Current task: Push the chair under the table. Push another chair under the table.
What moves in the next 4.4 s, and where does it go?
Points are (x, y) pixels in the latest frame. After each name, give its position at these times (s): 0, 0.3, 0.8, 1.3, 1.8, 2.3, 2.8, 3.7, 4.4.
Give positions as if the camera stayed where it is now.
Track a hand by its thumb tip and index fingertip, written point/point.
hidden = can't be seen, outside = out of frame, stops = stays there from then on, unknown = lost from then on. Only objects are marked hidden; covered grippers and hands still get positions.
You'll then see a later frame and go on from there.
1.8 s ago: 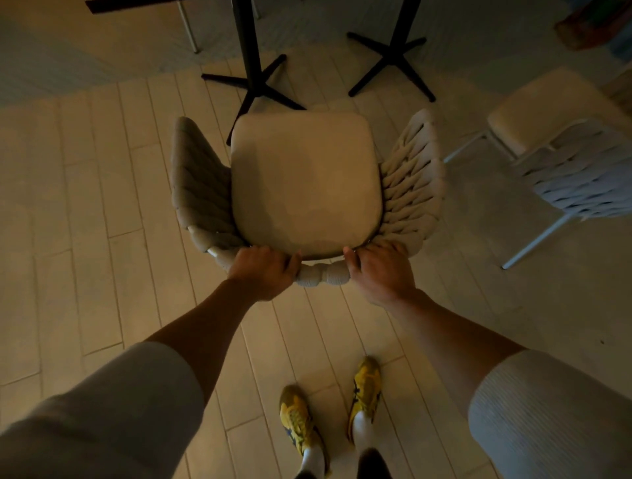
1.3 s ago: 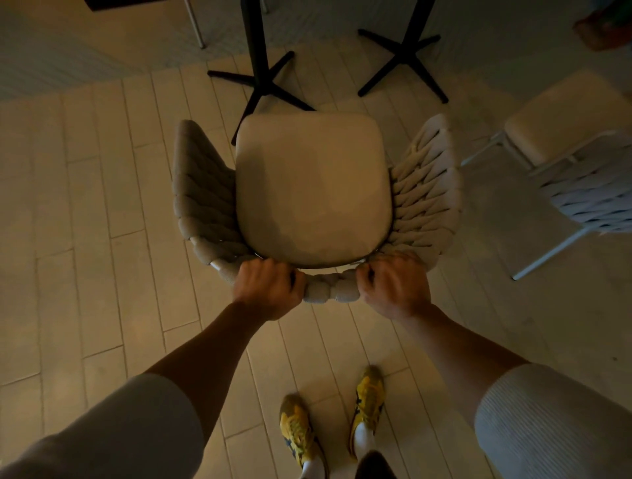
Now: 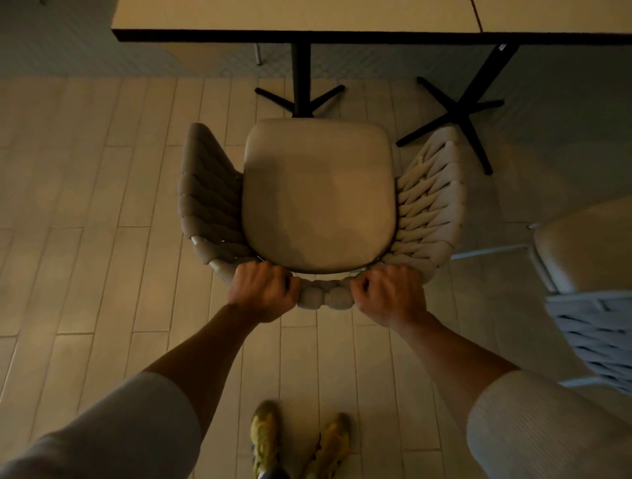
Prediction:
woven-back chair with beige seat: (320, 207) (324, 184) (330, 155) (344, 143) (349, 133) (384, 160) stops
left hand: (292, 277)/(276, 288) (300, 245)/(285, 256) (311, 211)/(302, 216) (327, 189)/(317, 198) (342, 173)/(333, 184) (381, 168)/(359, 166) (578, 255)/(564, 222) outside outside
right hand: (364, 278)/(378, 296) (368, 244)/(382, 260) (378, 205)/(392, 220) (394, 184)/(407, 202) (409, 171)/(419, 190) (484, 195)/(495, 195) outside unknown

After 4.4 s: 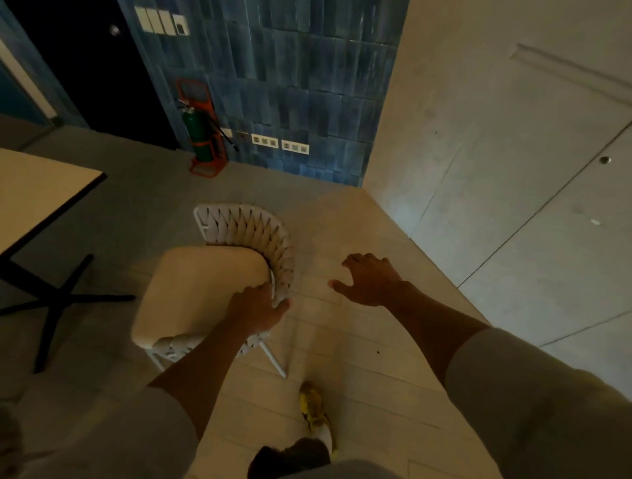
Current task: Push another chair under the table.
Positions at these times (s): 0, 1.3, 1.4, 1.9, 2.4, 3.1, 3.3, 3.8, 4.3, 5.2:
woven-back chair with beige seat: (217, 284) (217, 284) (217, 284) (222, 298) (209, 305) (180, 312) (172, 312) (156, 311) (141, 310) (117, 306)
left hand: (292, 297)/(271, 289) (288, 250)/(275, 269) (285, 258)/(279, 271) (289, 277)/(291, 276) (270, 296)/(272, 297) (220, 318)/(222, 327) (209, 321)/(208, 327) (186, 318)/(185, 325) (159, 309)/(164, 325) (146, 294)/(137, 311)
right hand: (329, 280)/(345, 262) (287, 220)/(286, 218) (281, 226)/(283, 223) (275, 244)/(288, 240) (266, 256)/(279, 254) (233, 273)/(246, 275) (223, 274)/(237, 276) (201, 274)/(215, 274) (175, 282)/(193, 275) (159, 282)/(162, 277)

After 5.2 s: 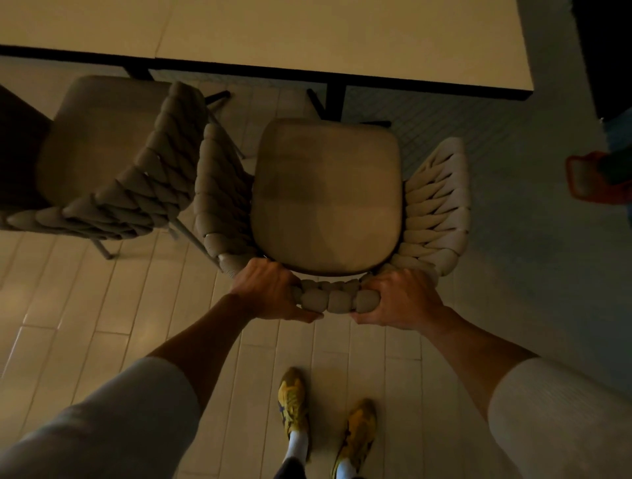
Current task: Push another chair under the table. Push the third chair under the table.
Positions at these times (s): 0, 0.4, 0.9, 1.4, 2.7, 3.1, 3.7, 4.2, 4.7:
woven-back chair with beige seat: (328, 209) (324, 187) (320, 169) (321, 168) (331, 219) (331, 219) (331, 219) hidden hidden
left hand: (321, 313)/(304, 286) (319, 284)/(296, 263) (317, 259)/(293, 242) (310, 259)/(296, 233) outside outside outside outside outside
right hand: (352, 308)/(366, 297) (349, 282)/(364, 276) (346, 260)/(370, 261) (346, 264)/(366, 254) outside outside outside outside outside

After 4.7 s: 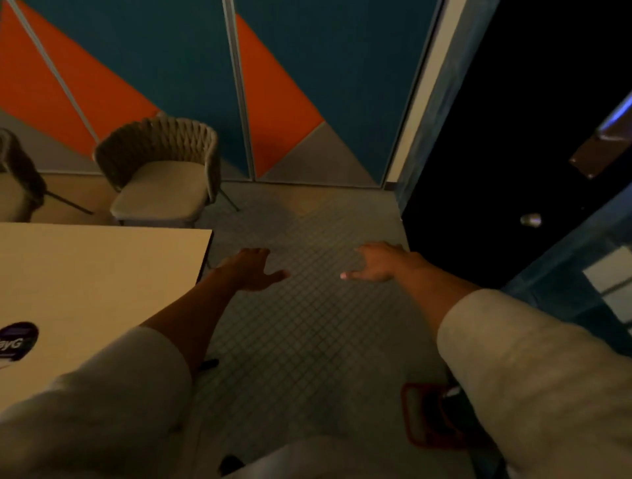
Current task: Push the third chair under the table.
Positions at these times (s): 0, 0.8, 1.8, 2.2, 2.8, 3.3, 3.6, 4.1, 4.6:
thick-weave chair with beige seat: (161, 176) (161, 176) (161, 176) (161, 176) (161, 176) (169, 173) (168, 177) (160, 190) (160, 192)
left hand: (290, 272)/(267, 248) (288, 146)/(270, 140) (249, 93)/(228, 99) (223, 98)/(210, 106) (205, 107)/(198, 120) (202, 123)/(196, 130) (202, 124)/(193, 130) (198, 136)/(192, 142) (192, 136)/(196, 148)
right hand: (337, 276)/(351, 250) (318, 151)/(324, 147) (265, 90)/(251, 85) (236, 89)/(220, 86) (197, 100)/(178, 104) (173, 116)/(163, 121) (174, 122)/(169, 129) (179, 134)/(173, 142) (175, 127)/(169, 142)

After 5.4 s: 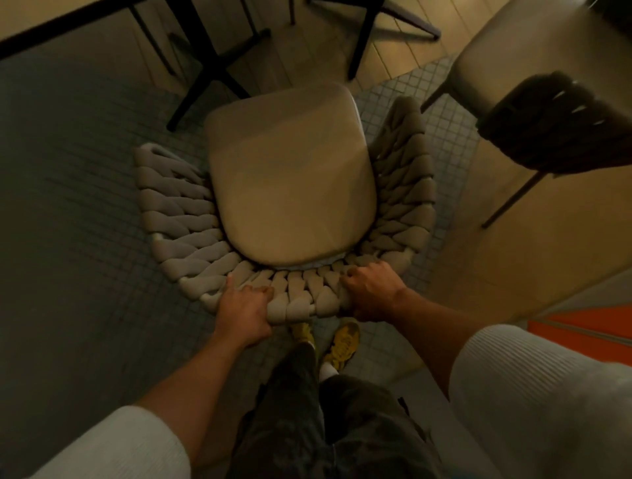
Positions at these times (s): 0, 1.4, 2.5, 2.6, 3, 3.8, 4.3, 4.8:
thick-weave chair with beige seat: (293, 196) (286, 196) (293, 194) (291, 188) (283, 162) (255, 109) (257, 92) (255, 88)
left hand: (271, 324)/(274, 294) (334, 319)/(307, 289) (328, 314)/(300, 290) (323, 303)/(295, 280) (308, 261)/(280, 241) (263, 166)/(242, 161) (257, 112)/(239, 107) (253, 97)/(236, 98)
right hand: (338, 309)/(347, 282) (373, 290)/(384, 254) (366, 300)/(377, 263) (361, 292)/(374, 256) (342, 252)/(362, 223) (296, 161)/(312, 143) (287, 113)/(303, 104) (285, 104)/(302, 91)

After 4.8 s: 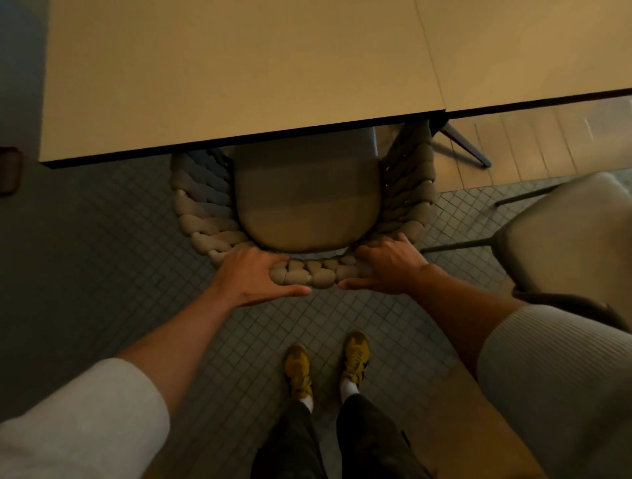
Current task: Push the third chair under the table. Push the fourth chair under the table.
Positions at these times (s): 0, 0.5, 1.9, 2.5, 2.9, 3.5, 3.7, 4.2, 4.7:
thick-weave chair with beige seat: (308, 198) (330, 201) stops
dark woven chair with beige seat: (571, 252) (571, 252) (571, 252) (571, 252) (571, 252) (571, 252) (571, 252) (557, 268) (537, 268)
left hand: (313, 289)/(293, 259) (327, 356)/(310, 266) outside outside outside outside outside outside outside
right hand: (339, 284)/(356, 255) (378, 353)/(412, 290) outside outside outside outside outside outside outside

